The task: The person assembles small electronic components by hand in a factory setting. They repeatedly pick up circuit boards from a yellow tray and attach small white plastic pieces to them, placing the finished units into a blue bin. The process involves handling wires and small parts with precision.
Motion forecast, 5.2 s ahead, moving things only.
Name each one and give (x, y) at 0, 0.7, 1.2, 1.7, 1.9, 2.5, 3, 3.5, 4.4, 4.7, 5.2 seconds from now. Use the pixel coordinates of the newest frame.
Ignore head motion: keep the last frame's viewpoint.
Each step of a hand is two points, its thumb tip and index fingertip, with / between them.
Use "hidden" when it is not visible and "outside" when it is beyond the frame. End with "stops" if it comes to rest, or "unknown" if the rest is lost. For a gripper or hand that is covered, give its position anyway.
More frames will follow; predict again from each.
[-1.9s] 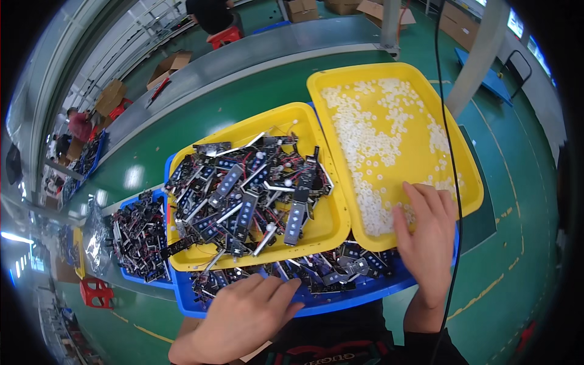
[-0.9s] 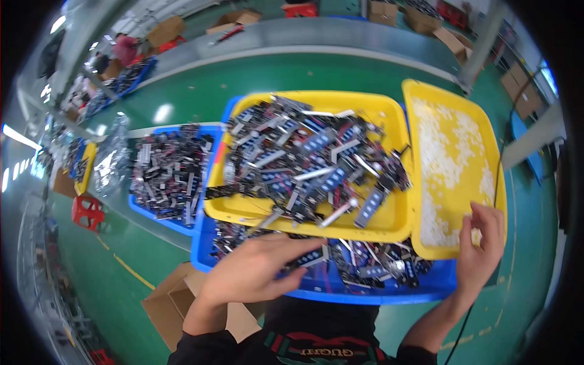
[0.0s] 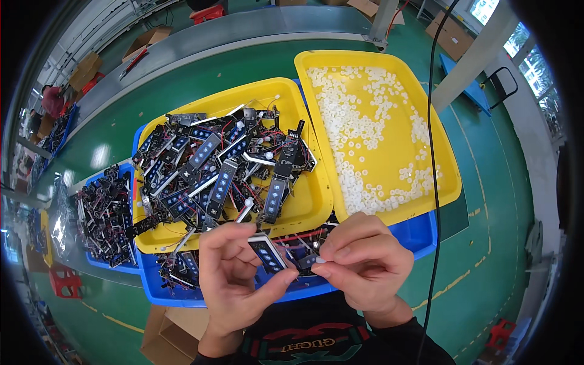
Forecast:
black circuit board with display and wires: (267, 254) (279, 263) (275, 274) (245, 193) (270, 140) stops
black circuit board with display and wires: hidden hidden hidden hidden hidden hidden (248, 275) (244, 248) (250, 257) (259, 273) (263, 281)
small white plastic cap: hidden hidden hidden hidden hidden hidden hidden hidden (302, 280) (305, 268) (318, 268)
left hand: (292, 276)/(245, 225) (301, 290)/(260, 233) (293, 301)/(250, 235) (259, 214)/(239, 153) (241, 160)/(240, 104) (249, 267)/(263, 247) (253, 276)/(257, 264) (231, 246)/(232, 236) (273, 263)/(232, 251) (282, 275)/(231, 262) (294, 279)/(244, 273)
right hand: (314, 271)/(328, 255) (321, 265)/(340, 239) (314, 281)/(312, 267) (373, 186)/(383, 167) (375, 185)/(384, 170) (383, 185)/(387, 186) (388, 182)/(394, 178) (390, 183)/(390, 171) (298, 287)/(307, 256) (298, 275)/(309, 246) (304, 274)/(311, 253)

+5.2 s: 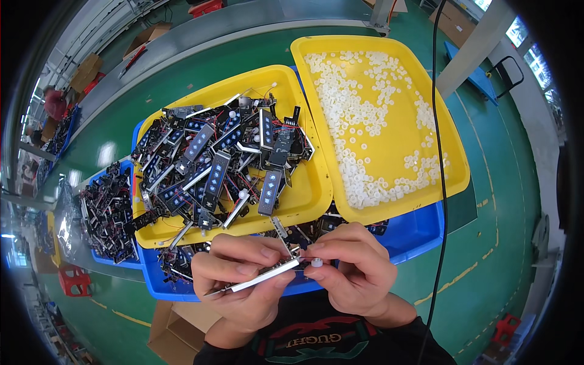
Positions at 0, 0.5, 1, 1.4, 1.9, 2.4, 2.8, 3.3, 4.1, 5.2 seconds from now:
black circuit board with display and wires: (260, 276) (271, 279) (166, 197) (188, 174) stops
black circuit board with display and wires: hidden hidden hidden hidden hidden (281, 255) (272, 284) (250, 276) (250, 279) (244, 270)
left hand: (290, 276)/(236, 268) (298, 279)/(254, 265) (178, 197)/(149, 168) (169, 189)/(156, 170) (282, 260)/(266, 254) (274, 260)/(269, 253) (266, 279)/(267, 272) (273, 292)/(247, 264) (299, 274)/(260, 274) (284, 257)/(254, 257)
right hand: (302, 269)/(308, 247) (310, 280)/(317, 266) (351, 208)/(361, 188) (372, 187)/(372, 165) (375, 188)/(374, 174) (378, 185)/(380, 179) (386, 182)/(390, 178) (325, 271)/(323, 255) (308, 265)/(299, 246) (297, 273)/(290, 240)

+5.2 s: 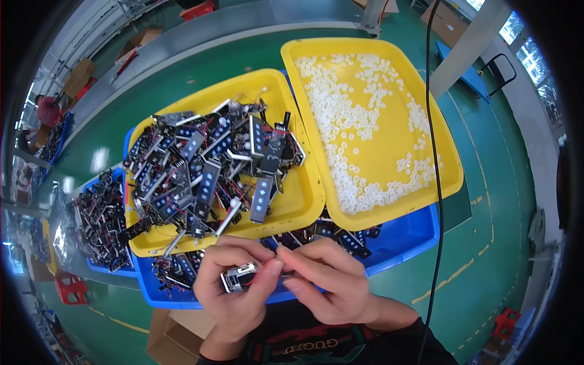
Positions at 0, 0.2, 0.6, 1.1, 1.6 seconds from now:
black circuit board with display and wires: (239, 276) (187, 247) (198, 112) (238, 111) (238, 111)
left hand: (278, 264)/(249, 264) (240, 255)/(203, 222) (205, 113)/(199, 82) (266, 265)/(283, 237) (266, 269)/(279, 248)
right hand: (291, 278)/(284, 247) (358, 210)/(362, 183) (370, 185)/(379, 169) (372, 189)/(379, 188) (381, 183)/(389, 183)

